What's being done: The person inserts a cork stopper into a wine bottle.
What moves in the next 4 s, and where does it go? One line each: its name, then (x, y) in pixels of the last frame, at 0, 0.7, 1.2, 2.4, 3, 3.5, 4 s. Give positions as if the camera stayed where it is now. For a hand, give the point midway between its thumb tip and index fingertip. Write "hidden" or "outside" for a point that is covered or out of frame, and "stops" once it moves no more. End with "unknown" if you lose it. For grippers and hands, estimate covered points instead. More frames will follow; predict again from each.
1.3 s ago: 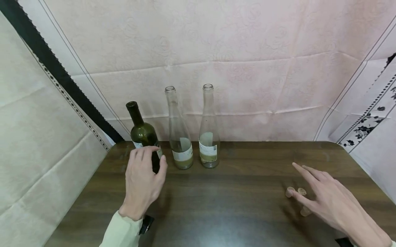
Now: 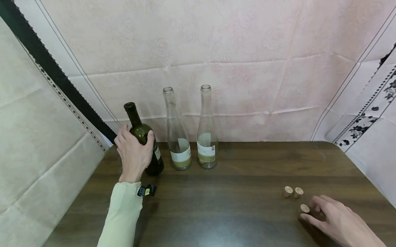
dark green wine bottle: (143, 140) (143, 140) (144, 141) (144, 150) (145, 157) (148, 163) (156, 168)
tan cork stopper: (304, 210) (304, 209) (304, 205) (292, 184) (289, 175) (284, 169) (278, 158)
left hand: (137, 127) (138, 125) (139, 127) (140, 136) (141, 144) (145, 148) (155, 151)
right hand: (304, 213) (302, 212) (301, 207) (290, 187) (286, 177) (282, 172) (276, 162)

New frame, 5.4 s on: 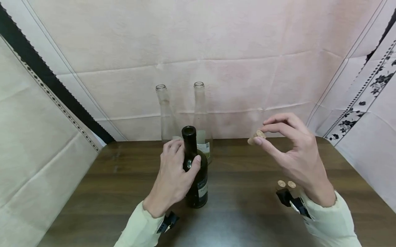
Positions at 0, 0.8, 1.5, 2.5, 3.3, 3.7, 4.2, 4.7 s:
dark green wine bottle: (194, 169) (209, 171) (225, 177) (229, 178) (229, 177) (229, 177) (220, 176) (200, 173)
tan cork stopper: (256, 137) (242, 133) (235, 131) (233, 135) (231, 134) (230, 135) (219, 133) (194, 132)
left hand: (197, 155) (212, 154) (230, 158) (234, 160) (234, 159) (233, 160) (222, 161) (203, 159)
right hand: (256, 140) (242, 131) (236, 128) (230, 129) (228, 131) (239, 130) (261, 134) (265, 149)

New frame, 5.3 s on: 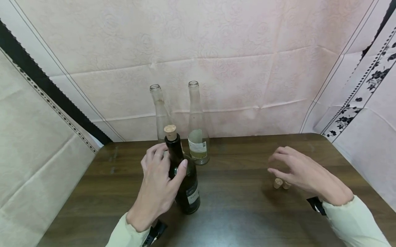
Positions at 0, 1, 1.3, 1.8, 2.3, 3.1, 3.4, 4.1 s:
dark green wine bottle: (182, 173) (161, 168) (155, 166) (147, 161) (140, 155) (134, 143) (132, 139) (132, 139)
tan cork stopper: (171, 132) (144, 128) (137, 126) (128, 121) (120, 116) (114, 104) (114, 101) (113, 100)
tan cork stopper: (278, 183) (278, 183) (278, 183) (278, 183) (277, 180) (276, 176) stops
left hand: (184, 161) (161, 153) (155, 150) (144, 150) (138, 143) (131, 129) (129, 126) (127, 117)
right hand: (267, 170) (274, 187) (276, 186) (276, 185) (275, 182) (273, 179) stops

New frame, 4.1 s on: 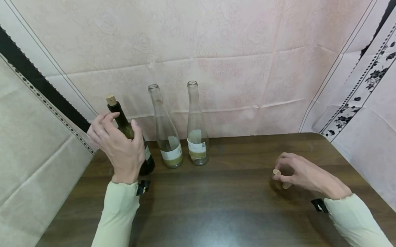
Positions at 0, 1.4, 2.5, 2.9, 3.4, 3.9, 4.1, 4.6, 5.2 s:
clear glass wine bottle: (166, 129) (166, 131) (167, 143) (170, 148) (179, 156) (192, 163) (196, 166) (207, 173) (222, 181)
tan cork stopper: (276, 174) (272, 169) (267, 161) (265, 158) (260, 152) (254, 145) (252, 142) (247, 134) (250, 126)
left hand: (125, 117) (167, 124) (169, 138) (173, 144) (183, 150) (198, 158) (203, 160) (213, 168) (229, 176)
right hand: (273, 178) (268, 172) (265, 164) (264, 162) (260, 155) (253, 147) (252, 144) (248, 134) (251, 123)

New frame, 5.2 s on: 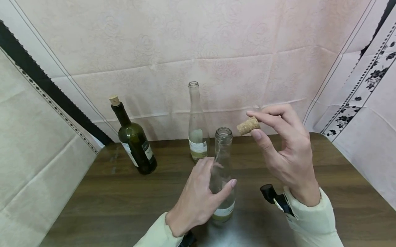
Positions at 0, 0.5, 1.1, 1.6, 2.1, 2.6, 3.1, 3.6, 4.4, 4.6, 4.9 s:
clear glass wine bottle: (222, 179) (234, 183) (235, 183) (235, 183) (233, 181) (224, 177) (207, 173) (195, 168) (181, 160) (177, 157) (174, 154)
tan cork stopper: (248, 126) (245, 129) (242, 132) (241, 134) (238, 131) (226, 126) (203, 123) (186, 120) (169, 112) (164, 110) (161, 107)
left hand: (229, 174) (240, 178) (242, 178) (241, 178) (240, 177) (229, 175) (213, 169) (201, 164) (185, 156) (181, 153) (177, 150)
right hand: (249, 122) (247, 125) (239, 129) (245, 126) (246, 126) (255, 125) (258, 133) (263, 145) (271, 158) (275, 160) (280, 165)

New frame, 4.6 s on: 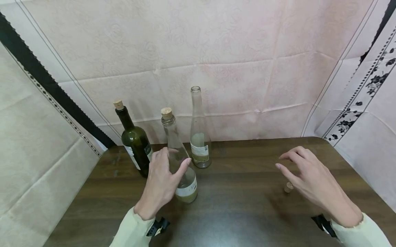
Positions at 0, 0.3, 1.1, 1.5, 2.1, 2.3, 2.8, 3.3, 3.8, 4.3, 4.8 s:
clear glass wine bottle: (179, 160) (176, 157) (172, 144) (171, 139) (169, 133) stops
tan cork stopper: (167, 114) (164, 111) (159, 100) (158, 95) (157, 91) stops
tan cork stopper: (288, 187) (288, 187) (288, 187) (289, 187) (289, 187) (289, 186) (288, 187) (288, 187) (288, 188) (287, 184) (283, 176)
left hand: (182, 156) (179, 153) (173, 140) (172, 134) (170, 128) (170, 126) (167, 121) (192, 122) (200, 121) (201, 124) (202, 129)
right hand: (276, 164) (281, 168) (285, 186) (290, 191) (289, 191) (289, 191) (288, 191) (286, 190) (288, 192) (284, 187) (281, 179)

